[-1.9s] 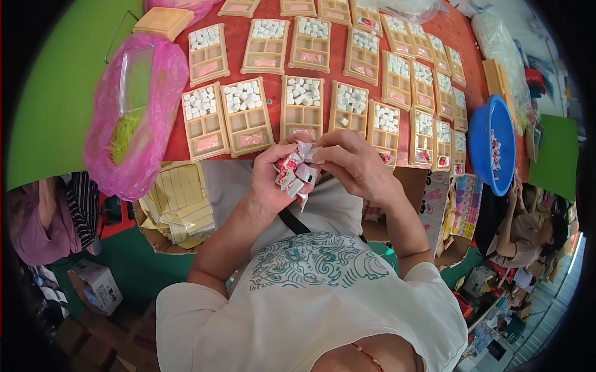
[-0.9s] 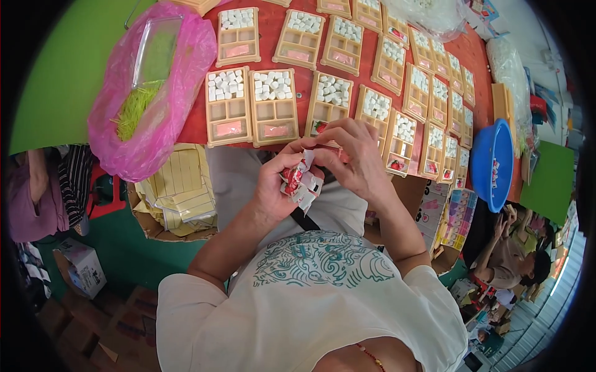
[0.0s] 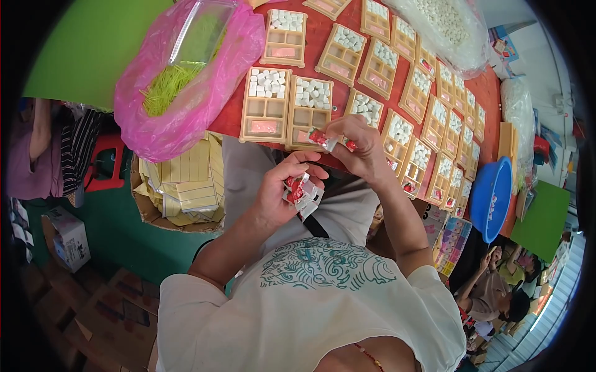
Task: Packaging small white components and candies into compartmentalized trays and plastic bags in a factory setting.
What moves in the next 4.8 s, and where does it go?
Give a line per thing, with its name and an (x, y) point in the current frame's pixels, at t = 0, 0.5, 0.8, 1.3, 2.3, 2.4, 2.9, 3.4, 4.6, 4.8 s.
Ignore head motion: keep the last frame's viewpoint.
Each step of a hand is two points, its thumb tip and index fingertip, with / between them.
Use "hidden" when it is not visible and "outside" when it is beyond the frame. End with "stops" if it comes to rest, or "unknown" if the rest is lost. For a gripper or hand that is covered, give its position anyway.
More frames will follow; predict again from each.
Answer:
bunch of red-and-white sachets: (302, 193) (296, 189) (299, 196) (285, 190) (291, 141) (289, 137) (279, 124) (285, 119) (274, 103) (281, 104)
strawberry sachet: (322, 140) (302, 130) (312, 129) stops
strawberry sachet: hidden hidden hidden hidden (290, 67) (284, 51) (293, 65) (288, 67) (285, 47) (285, 47)
left hand: (299, 166)/(315, 156) (289, 161)/(305, 152) (291, 159)/(307, 150) (276, 163)/(288, 154) (279, 107)/(293, 103) (275, 105)/(290, 102) (267, 94)/(280, 90) (273, 90)/(287, 84) (264, 73)/(279, 68) (273, 73)/(288, 69)
right hand: (331, 147)/(330, 138) (327, 141)/(314, 132) (306, 188)/(291, 179) (282, 124)/(281, 119) (304, 64)/(301, 58) (300, 46)/(299, 41) (303, 58)/(295, 50) (306, 63)/(304, 56) (323, 116)/(317, 99) (326, 100)/(321, 86)

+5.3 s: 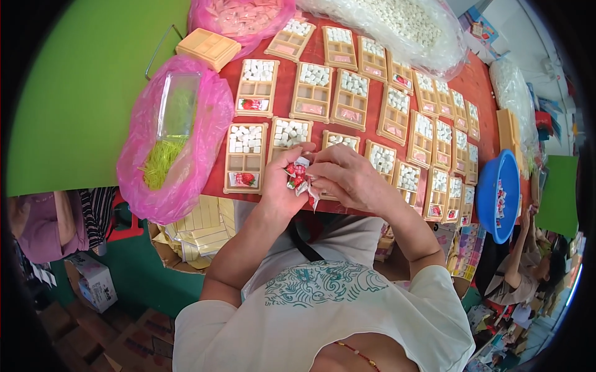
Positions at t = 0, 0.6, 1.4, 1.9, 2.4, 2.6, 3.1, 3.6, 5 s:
bunch of red-and-white sachets: (301, 178) (321, 163) (310, 159) (310, 155) (329, 165) (329, 163) (360, 181) (365, 181) (400, 182)
strawberry sachet: hidden hidden (321, 129) (305, 105) stops
strawberry sachet: hidden hidden hidden hidden hidden hidden (379, 143) hidden (399, 131)
left hand: (294, 148)/(310, 145) (316, 135)/(330, 133) (310, 133)/(319, 129) (304, 123)/(325, 118) (325, 134)/(341, 131) (321, 129)/(345, 129) (351, 137)/(376, 147) (364, 143)/(383, 149) (408, 160)/(413, 160)
right hand: (318, 186)/(310, 169) (347, 147)/(344, 140) (340, 121)/(342, 120) (324, 136)/(326, 128) (360, 107)/(363, 107) (364, 112)/(366, 106) (383, 142)/(384, 136) (393, 131)/(397, 126) (426, 159)/(427, 157)

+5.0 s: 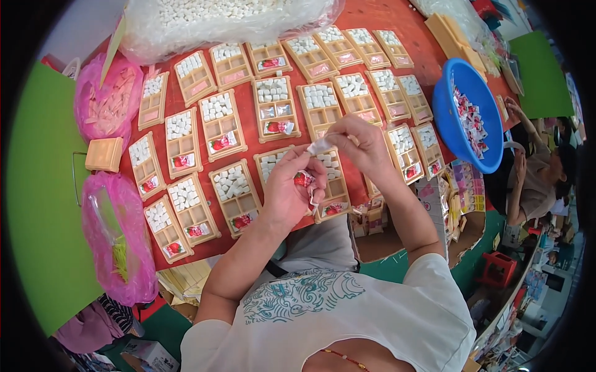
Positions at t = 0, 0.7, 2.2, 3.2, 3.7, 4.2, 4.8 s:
bunch of red-and-white sachets: (305, 183) (306, 157) (370, 131) hidden hidden hidden hidden
strawberry sachet: (319, 146) (334, 124) stops
left hand: (303, 155)/(314, 149) (292, 132)/(301, 122) (373, 111)/(384, 109) (286, 59)/(294, 54) (95, 98)/(93, 87) (194, 66)/(199, 57) (415, 122)/(421, 116)
right hand: (331, 138)/(330, 135) (343, 158)/(341, 139) (385, 133)/(384, 127) (405, 112)/(403, 109) (410, 104)/(410, 98) (442, 123)/(450, 107) (458, 109)/(456, 105)

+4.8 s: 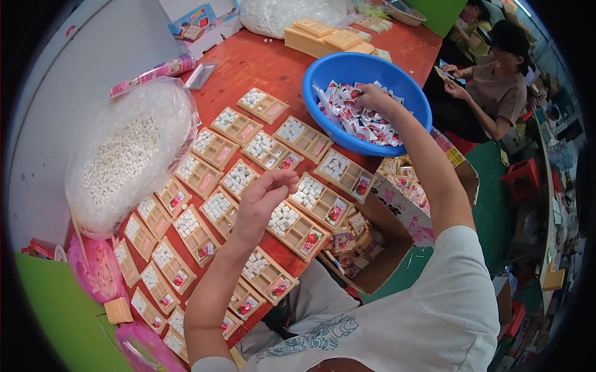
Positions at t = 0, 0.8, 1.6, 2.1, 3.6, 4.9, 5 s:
bunch of red-and-white sachets: hidden (357, 102) (289, 162) (273, 188) (260, 159) (228, 179) (227, 180)
strawberry sachet: hidden hidden (300, 124) (319, 142) (312, 148) stops
left hand: (284, 186)/(293, 171) (339, 82)/(356, 77) (270, 144)/(283, 136) (261, 168)/(271, 161) (255, 137)/(265, 135) (214, 152)/(230, 149) (214, 152)/(230, 150)
right hand: (355, 106)/(352, 102) (358, 92)/(355, 87) (304, 114)/(305, 119) (325, 133)/(326, 133) (277, 96)/(280, 95) (236, 143)/(238, 138) (229, 153)/(231, 149)

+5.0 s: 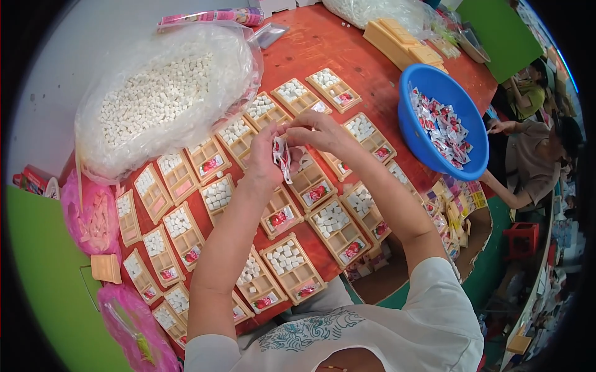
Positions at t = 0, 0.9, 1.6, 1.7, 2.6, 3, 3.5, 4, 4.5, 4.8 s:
bunch of red-and-white sachets: (281, 158) (277, 175) (249, 164) (245, 162) (218, 170) (220, 179) (214, 195) (210, 200) (218, 208) (196, 187)
left hand: (275, 123)/(295, 127) (275, 144)/(287, 147) (238, 137)/(244, 132) (233, 140)/(237, 135) (208, 154)/(212, 145) (211, 163)/(219, 155) (209, 179)/(211, 167) (197, 182)/(207, 174) (212, 208)/(220, 197) (190, 197)/(195, 192)
right hand: (294, 130)/(294, 126) (288, 123)/(288, 128) (285, 131)/(290, 126) (261, 170)/(263, 159) (284, 120)/(288, 119) (288, 125)/(291, 118) (287, 127)/(284, 120) (269, 145)/(264, 139) (228, 209)/(223, 202) (201, 188)/(202, 183)

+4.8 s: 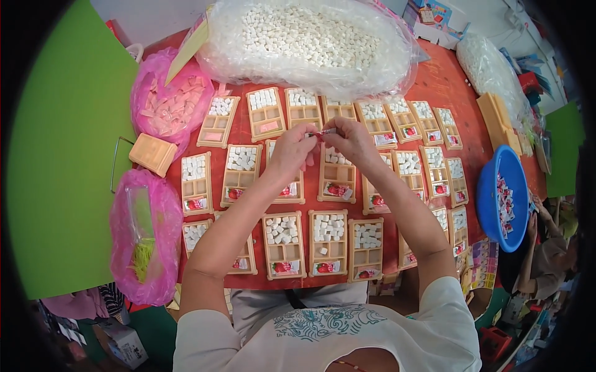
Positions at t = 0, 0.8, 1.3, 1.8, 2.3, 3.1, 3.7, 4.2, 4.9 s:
bunch of red-and-white sachets: hidden hidden hidden (504, 178) (332, 150) (264, 165) (240, 166) (212, 191) hidden
strawberry sachet: hidden hidden hidden hidden hidden hidden (239, 148) (211, 135) (211, 142)
left hand: (314, 137)/(318, 136) (293, 135)/(301, 122) (299, 140)/(303, 119) (417, 203)/(421, 179) (325, 127)/(336, 124) (262, 147)/(267, 137) (238, 153)/(236, 133) (207, 181)/(205, 162) (283, 232)/(315, 226)
right hand: (324, 136)/(325, 133) (481, 149)/(483, 146) (475, 205)/(476, 203) (500, 179)/(501, 172) (345, 148)/(338, 130) (281, 115)/(285, 116) (248, 144)/(255, 142) (217, 130)/(220, 127) (294, 260)/(291, 246)

